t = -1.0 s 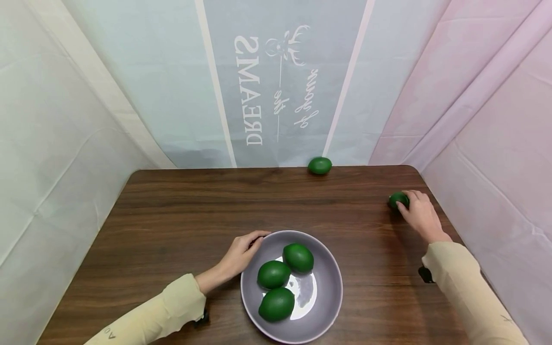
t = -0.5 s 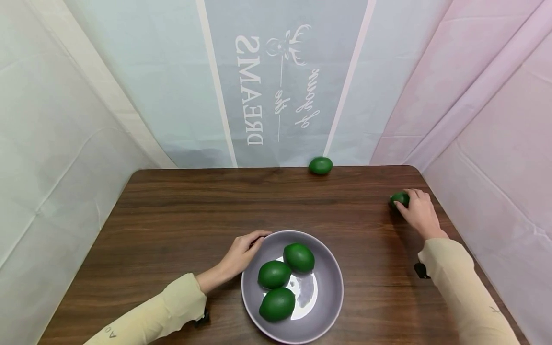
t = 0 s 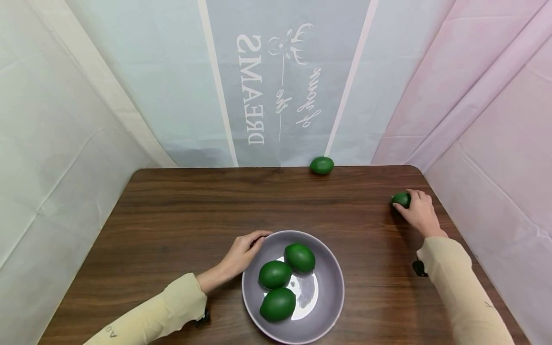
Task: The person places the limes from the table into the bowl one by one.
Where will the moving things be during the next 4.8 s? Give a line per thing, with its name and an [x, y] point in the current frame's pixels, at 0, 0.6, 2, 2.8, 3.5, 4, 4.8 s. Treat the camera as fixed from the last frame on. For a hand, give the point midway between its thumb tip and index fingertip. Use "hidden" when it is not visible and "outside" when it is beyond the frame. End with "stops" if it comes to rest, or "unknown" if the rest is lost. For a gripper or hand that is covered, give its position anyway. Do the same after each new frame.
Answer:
green lime: [402, 200] [399, 203] [384, 206] [371, 209] [357, 214] [353, 216] [346, 224]
right hand: [409, 197] [406, 202] [387, 205] [372, 208] [358, 215] [353, 217] [345, 227]

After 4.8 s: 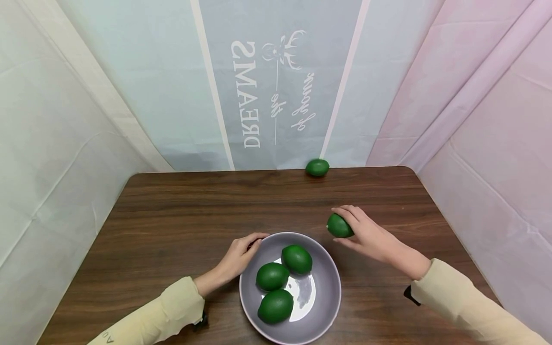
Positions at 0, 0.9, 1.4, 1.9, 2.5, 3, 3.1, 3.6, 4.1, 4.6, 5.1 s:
green lime: [341, 225] [332, 238] [327, 247] [322, 256] [317, 264] [315, 270] [314, 271] [313, 275] [312, 278] [307, 283] [311, 280]
right hand: [339, 228] [330, 242] [323, 250] [318, 259] [314, 268] [313, 274] [312, 276] [311, 281] [311, 284] [311, 287] [312, 273]

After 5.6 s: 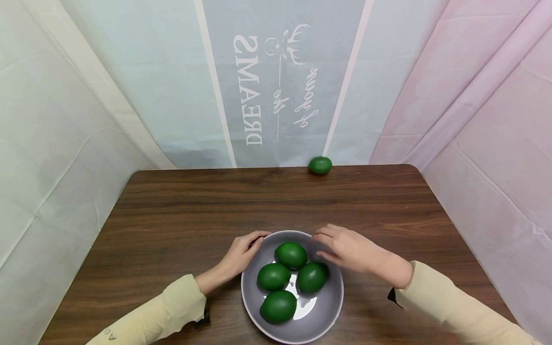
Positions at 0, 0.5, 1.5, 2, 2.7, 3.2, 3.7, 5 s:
right hand: [320, 251] [326, 234] [333, 214] [333, 205] [335, 195] [334, 187] [336, 178] [327, 167]

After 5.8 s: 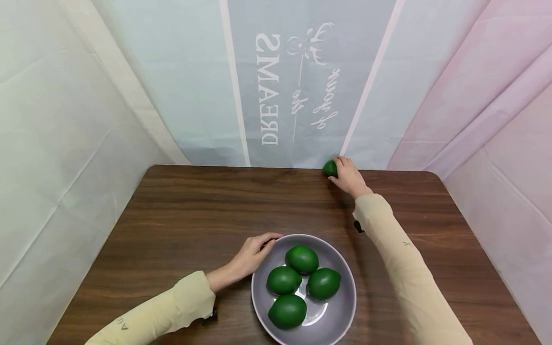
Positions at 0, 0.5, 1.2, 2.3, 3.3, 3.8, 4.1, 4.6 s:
green lime: [332, 170] [332, 169] [332, 175] [332, 178] [331, 188] [330, 193] [329, 196] [331, 204]
right hand: [337, 168] [337, 168] [336, 173] [336, 179] [333, 187] [332, 192] [331, 196] [332, 204]

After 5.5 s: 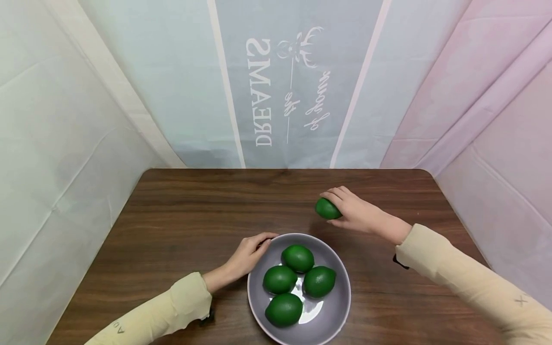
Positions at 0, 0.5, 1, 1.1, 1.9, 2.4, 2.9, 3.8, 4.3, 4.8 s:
green lime: [329, 209] [329, 217] [327, 230] [327, 232] [324, 251] [323, 265] [321, 279] [319, 303] [318, 310] [319, 310]
right hand: [329, 211] [329, 220] [327, 233] [326, 236] [322, 255] [322, 269] [320, 283] [318, 308] [317, 316] [318, 316]

